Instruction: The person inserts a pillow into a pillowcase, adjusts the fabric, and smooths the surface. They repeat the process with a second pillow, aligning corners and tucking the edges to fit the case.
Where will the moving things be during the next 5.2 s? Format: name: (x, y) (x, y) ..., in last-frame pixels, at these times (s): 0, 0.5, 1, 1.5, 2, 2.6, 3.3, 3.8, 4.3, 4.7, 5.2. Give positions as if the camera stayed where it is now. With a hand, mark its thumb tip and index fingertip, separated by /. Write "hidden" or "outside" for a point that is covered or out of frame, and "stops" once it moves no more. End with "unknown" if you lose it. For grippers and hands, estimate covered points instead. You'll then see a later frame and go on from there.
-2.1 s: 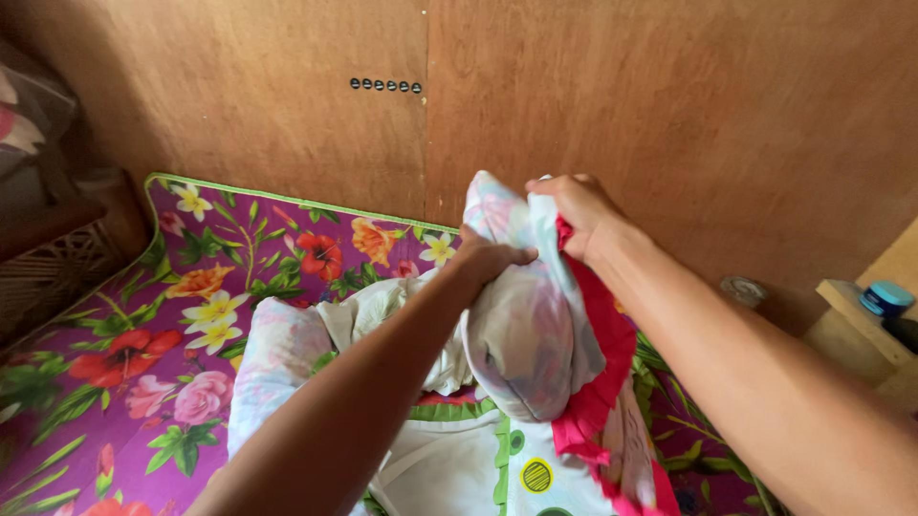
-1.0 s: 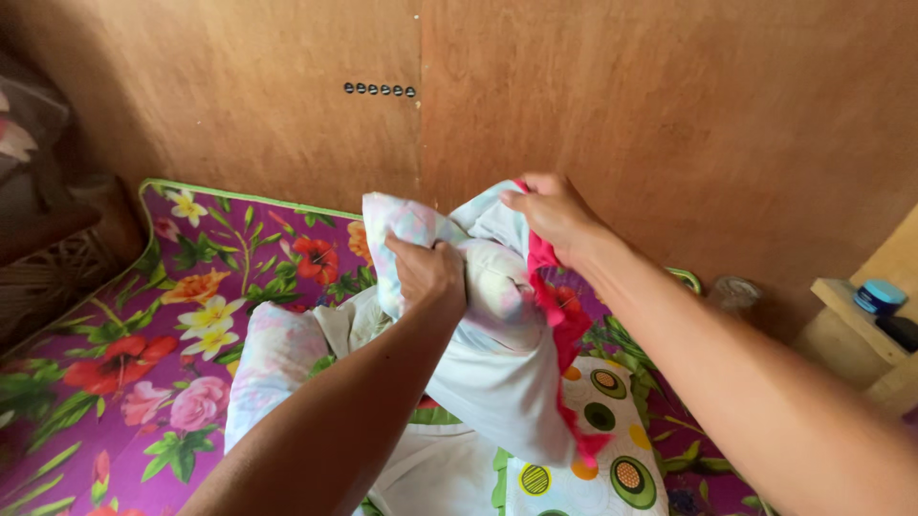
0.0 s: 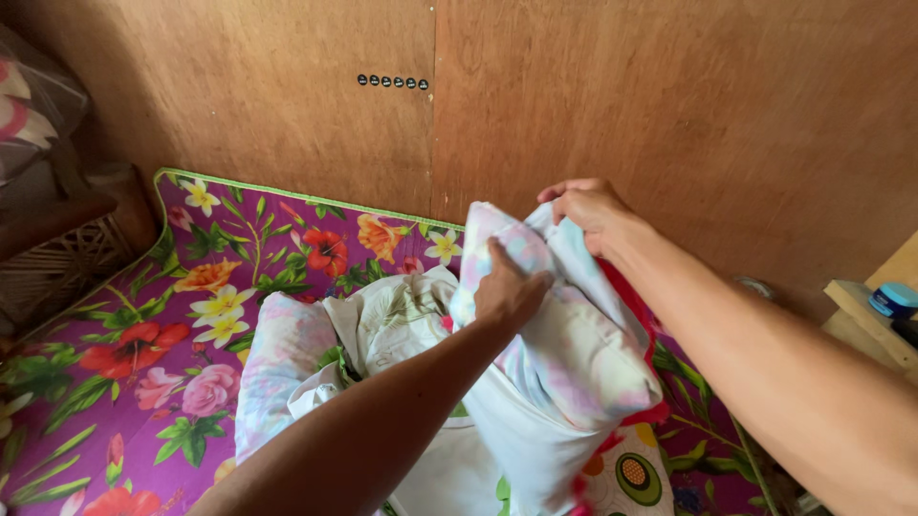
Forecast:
pastel tie-dye pillow: (559, 330) (537, 319) (575, 350) (580, 361) (580, 353) (615, 358) (584, 322) (555, 268) (563, 285) (549, 290) (535, 301)
pillowcase with pink ruffle: (559, 387) (608, 313) (591, 335) (589, 336) (573, 334) (550, 290) (487, 321) (506, 318) (532, 342) (518, 339) (516, 361)
left hand: (548, 280)/(489, 239) (516, 224)/(478, 227) (532, 218)/(528, 226) (560, 216)/(558, 207) (542, 192)/(515, 181) (560, 267)/(549, 233) (546, 183)/(551, 141) (550, 159)/(527, 129) (520, 149)/(495, 139) (498, 164)/(509, 154) (454, 224)/(461, 212)
right hand: (559, 217)/(550, 206) (580, 192)/(569, 169) (583, 193)/(578, 169) (579, 231)/(570, 211) (557, 195)/(550, 193) (542, 197)/(532, 182) (555, 201)/(572, 179) (570, 139)/(570, 138) (564, 145)/(568, 133) (627, 215)/(622, 182) (648, 243)/(634, 250)

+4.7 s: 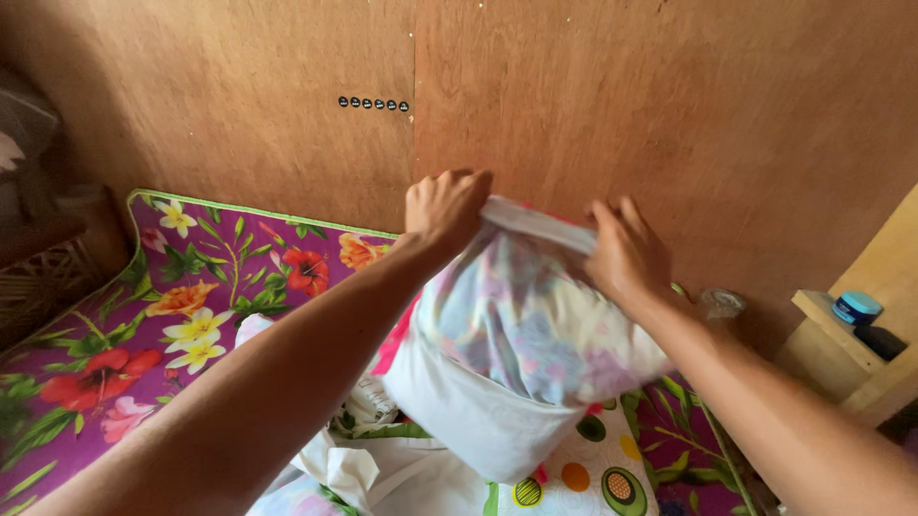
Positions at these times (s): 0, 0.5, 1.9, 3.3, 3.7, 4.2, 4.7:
pastel tie-dye pillow: (524, 322) (512, 333) (499, 328) (518, 324) (480, 310) (484, 286) (511, 346)
pillowcase with pink ruffle: (495, 373) (495, 394) (511, 401) (493, 324) (470, 347) (542, 366) (504, 339)
left hand: (469, 202)/(479, 191) (428, 260)/(435, 248) (517, 260)/(504, 231) (510, 206)/(494, 201) (447, 197)/(439, 202) (459, 213)/(415, 204) (533, 279)/(542, 276)
right hand: (594, 247)/(587, 216) (617, 271)/(604, 278) (581, 222)/(561, 219) (541, 334)/(538, 328) (544, 284)/(546, 289) (563, 207)/(576, 207) (589, 207)/(601, 211)

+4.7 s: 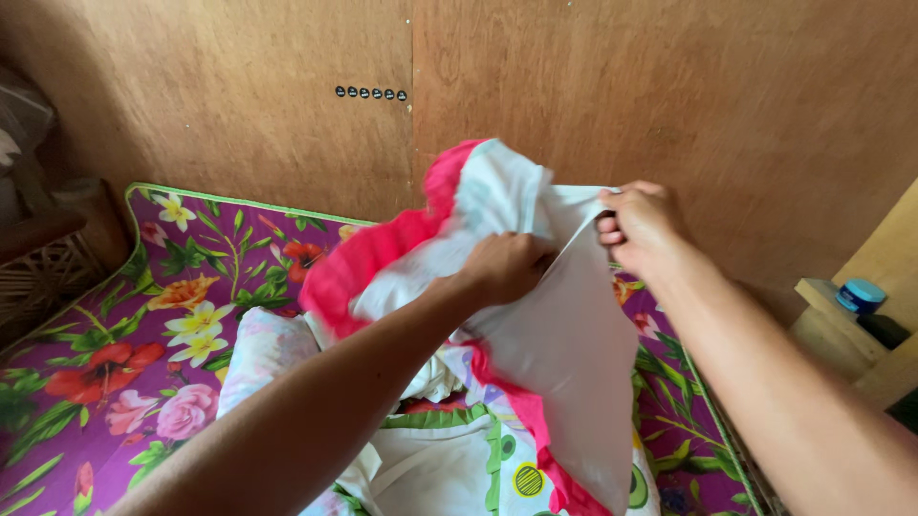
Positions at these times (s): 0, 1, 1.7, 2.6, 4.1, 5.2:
pastel tie-dye pillow: (524, 330) (521, 294) (545, 301) (609, 437) (600, 415) (600, 415)
pillowcase with pink ruffle: (516, 322) (521, 287) (552, 294) (609, 437) (600, 415) (600, 415)
left hand: (546, 263)/(556, 261) (558, 215)/(550, 196) (537, 223)/(540, 224) (633, 337)/(631, 306) (606, 385)/(603, 368) (603, 390)/(601, 373)
right hand: (604, 193)/(616, 196) (593, 182)/(553, 235) (601, 244)/(586, 233) (650, 404)/(664, 382) (607, 391)/(614, 374) (607, 390)/(613, 374)

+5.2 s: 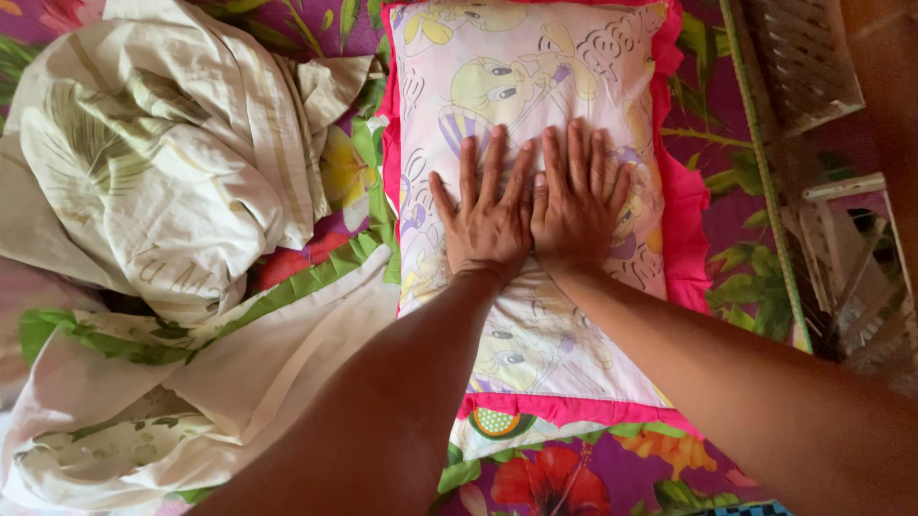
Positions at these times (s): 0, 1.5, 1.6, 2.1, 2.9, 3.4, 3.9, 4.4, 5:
leaf-print pillowcase with green ruffle: (222, 376) (222, 376) (222, 376) (244, 396) (217, 510) (210, 450) (15, 399) (246, 443) (78, 366)
left hand: (534, 186)/(528, 138) (451, 267)/(428, 212) (430, 278)/(406, 226) (274, 408)/(257, 375) (270, 374)/(286, 357) (178, 377)/(94, 362) outside (179, 407)/(164, 408) outside
right hand: (542, 175)/(553, 128) (511, 209)/(536, 152) (476, 236)/(514, 184) (449, 307)/(474, 255) (286, 430)/(262, 384) (239, 397)/(176, 425) (291, 337)/(186, 208) (372, 407)/(359, 380) (288, 228)/(238, 49)

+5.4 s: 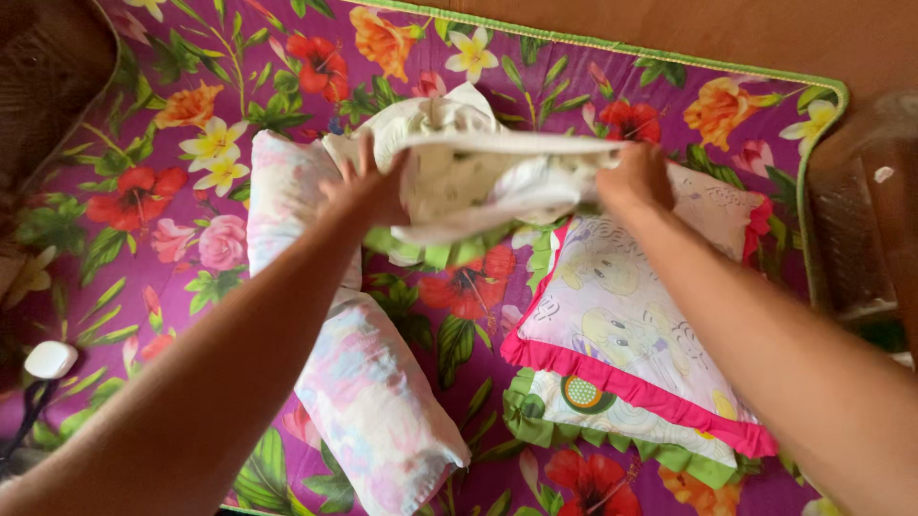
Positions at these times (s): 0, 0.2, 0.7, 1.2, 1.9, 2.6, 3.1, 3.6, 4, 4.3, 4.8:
pastel tie-dye pillow: (638, 301) (638, 301) (638, 301) (638, 301) (638, 279) (639, 331) (619, 332) (630, 344) (615, 361) (587, 353) (626, 342)
pillowcase with pink ruffle: (638, 301) (638, 301) (638, 301) (638, 301) (638, 279) (633, 316) (614, 318) (624, 332) (609, 349) (587, 347) (627, 334)
leaf-print pillowcase with green ruffle: (488, 186) (476, 251) (506, 272) (502, 276) (493, 283) (472, 252) (606, 86) (552, 156) (544, 172) (517, 189) (476, 181)
left hand: (403, 228)/(405, 146) (408, 273)/(415, 226) (436, 268)/(448, 235) (459, 261)/(466, 242) (455, 247)/(442, 213) (439, 176)/(429, 139) (586, 4)/(576, 6) (511, 166)/(525, 139) (523, 147)/(495, 128) (477, 115)/(461, 139) (460, 86)/(450, 91)
right hand: (607, 171)/(607, 162) (609, 205)/(600, 200) (597, 271)/(605, 253) (615, 352)/(619, 286) (679, 272)/(676, 217) (714, 405)/(710, 408) (657, 258)/(681, 233) (591, 215)/(608, 187) (578, 243)/(606, 229) (605, 271)/(612, 265) (641, 262)/(661, 235)

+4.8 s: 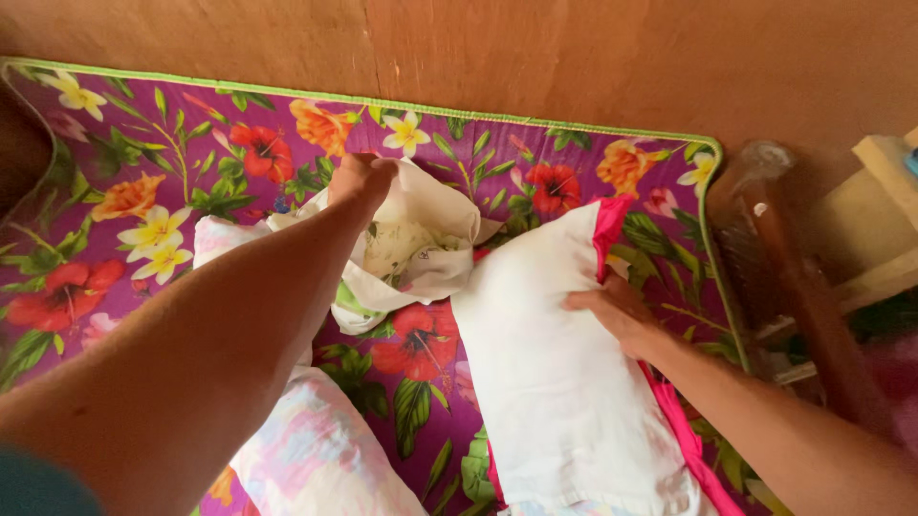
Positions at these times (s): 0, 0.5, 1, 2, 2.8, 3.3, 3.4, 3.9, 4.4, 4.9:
pastel tie-dye pillow: (567, 380) (606, 310) (556, 284) (553, 297) (540, 307) (530, 327) (545, 316) (565, 314) (590, 281) (583, 250)
pillowcase with pink ruffle: (567, 373) (606, 302) (556, 284) (553, 297) (541, 298) (530, 318) (545, 316) (565, 314) (590, 281) (584, 242)
leaf-print pillowcase with green ruffle: (409, 244) (347, 262) (350, 266) (343, 320) (390, 157) (578, 131) (576, 124) (593, 101) (593, 53) hidden
left hand: (388, 164)/(380, 168) (321, 160)/(303, 167) (372, 150)/(373, 143) (361, 213)/(357, 216) (429, 97)/(423, 101) (509, 134)/(519, 117) (488, 159)/(510, 119) (458, 154)/(476, 120) (373, 170)/(379, 170) (385, 169)/(415, 176)
right hand: (562, 301)/(577, 277) (639, 205)/(635, 180) (572, 186)/(563, 170) (629, 166)/(618, 171) (640, 109)/(566, 133) (547, 151)/(524, 177) (552, 144)/(529, 162) (595, 128)/(565, 134) (690, 82)/(662, 72) (750, 77)/(699, 62)

